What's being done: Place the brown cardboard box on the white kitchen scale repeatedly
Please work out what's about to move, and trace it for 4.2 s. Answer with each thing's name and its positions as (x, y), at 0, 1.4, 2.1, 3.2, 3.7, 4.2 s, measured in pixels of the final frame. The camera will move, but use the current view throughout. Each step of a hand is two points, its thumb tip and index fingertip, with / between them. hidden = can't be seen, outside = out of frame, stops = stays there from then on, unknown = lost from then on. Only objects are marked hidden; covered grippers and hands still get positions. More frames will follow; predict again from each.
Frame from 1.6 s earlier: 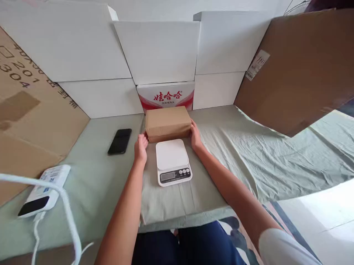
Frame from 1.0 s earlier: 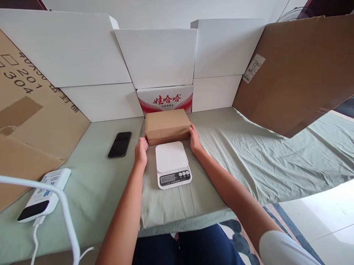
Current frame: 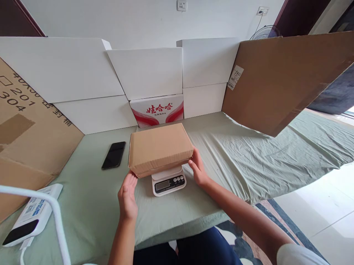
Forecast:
left hand: (124, 185)/(133, 169) (122, 179)/(129, 166) (124, 175)/(131, 164) (125, 174)/(134, 165) (126, 174)/(135, 165) (129, 173)/(137, 165)
right hand: (190, 161)/(187, 146) (195, 151)/(193, 144) (193, 148)/(188, 145) (194, 143)/(187, 143) stops

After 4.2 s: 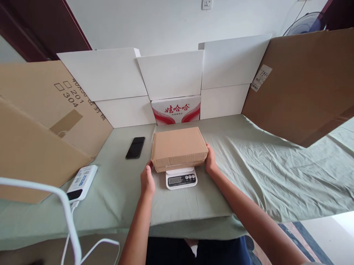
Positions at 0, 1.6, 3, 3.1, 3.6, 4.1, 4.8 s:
small brown cardboard box: (179, 148) (181, 147) (175, 128) (176, 130) (176, 132) (177, 132) (179, 147)
left hand: (147, 164)/(154, 159) (148, 164)/(156, 158) (149, 139)/(156, 136) (152, 139)/(158, 137) (145, 140)/(152, 136) (149, 153)/(155, 146) (148, 173)/(155, 160)
right hand: (207, 145)/(200, 147) (207, 145)/(201, 146) (195, 133)/(197, 124) (192, 135)/(196, 125) (195, 134)/(195, 127) (196, 147)/(199, 132) (200, 161)/(202, 144)

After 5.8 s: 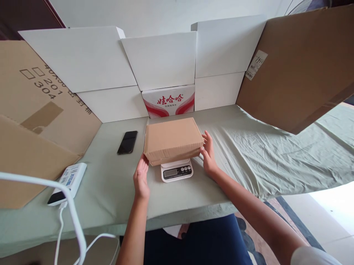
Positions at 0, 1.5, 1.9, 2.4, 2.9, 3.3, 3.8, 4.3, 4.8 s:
small brown cardboard box: (173, 140) (169, 124) (169, 124) (170, 124) (170, 124) (169, 122) (168, 126) (171, 141) (171, 141)
left hand: (137, 169)/(144, 154) (144, 133)/(151, 131) (138, 135)/(147, 130) (143, 133)/(150, 130) (144, 133)/(151, 130) (144, 133)/(150, 130) (142, 148)/(145, 138) (140, 168)/(145, 155) (140, 168)/(144, 155)
right hand: (201, 147)/(204, 132) (184, 127)/(190, 114) (188, 126)/(193, 115) (186, 127)/(188, 116) (185, 127)/(187, 116) (184, 128)/(188, 115) (189, 140)/(195, 121) (195, 150)/(198, 132) (194, 151)/(197, 132)

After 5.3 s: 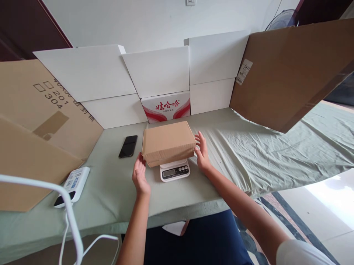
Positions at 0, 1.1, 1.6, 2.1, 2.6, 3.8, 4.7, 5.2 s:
small brown cardboard box: (168, 143) (166, 133) (165, 128) (167, 128) (167, 128) (167, 142) stops
left hand: (137, 168)/(139, 155) (137, 153)/(144, 146) (143, 137)/(149, 135) (130, 139)/(135, 135) (135, 138)/(146, 135) (122, 168)/(142, 156) (121, 166)/(140, 156) (122, 170)/(141, 159)
right hand: (196, 147)/(198, 132) (189, 137)/(189, 124) (181, 129)/(183, 121) (194, 125)/(198, 120) (187, 127)/(186, 122) (189, 153)/(190, 135) (191, 149)/(191, 135) (191, 150)/(190, 136)

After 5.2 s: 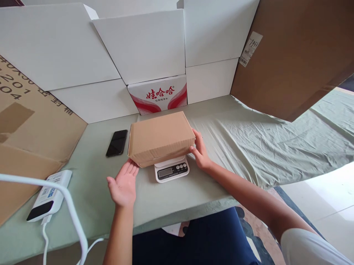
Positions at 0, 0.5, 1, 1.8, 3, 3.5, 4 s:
small brown cardboard box: (161, 138) (161, 139) (157, 130) (159, 120) (160, 122) (162, 140) (161, 139)
left hand: (105, 175)/(131, 158) (105, 175)/(131, 157) (107, 157)/(130, 145) (121, 134)/(132, 131) (137, 150)/(135, 138) (138, 172)/(136, 158) (128, 172)/(129, 158)
right hand: (190, 147)/(189, 129) (192, 143)/(191, 127) (187, 137)/(186, 119) (183, 118)/(187, 109) (184, 136)/(185, 115) (190, 150)/(189, 131) (196, 142)/(196, 127)

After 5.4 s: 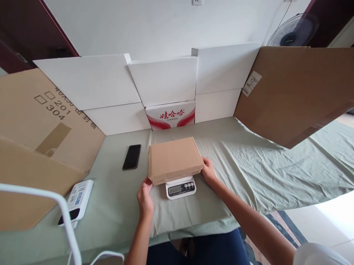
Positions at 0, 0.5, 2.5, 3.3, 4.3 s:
small brown cardboard box: (175, 160) (176, 160) (169, 151) (171, 139) (171, 140)
right hand: (197, 160)/(201, 167) (197, 161)/(200, 168) (199, 153)/(191, 148) (189, 142)/(188, 139) (189, 142)/(188, 140)

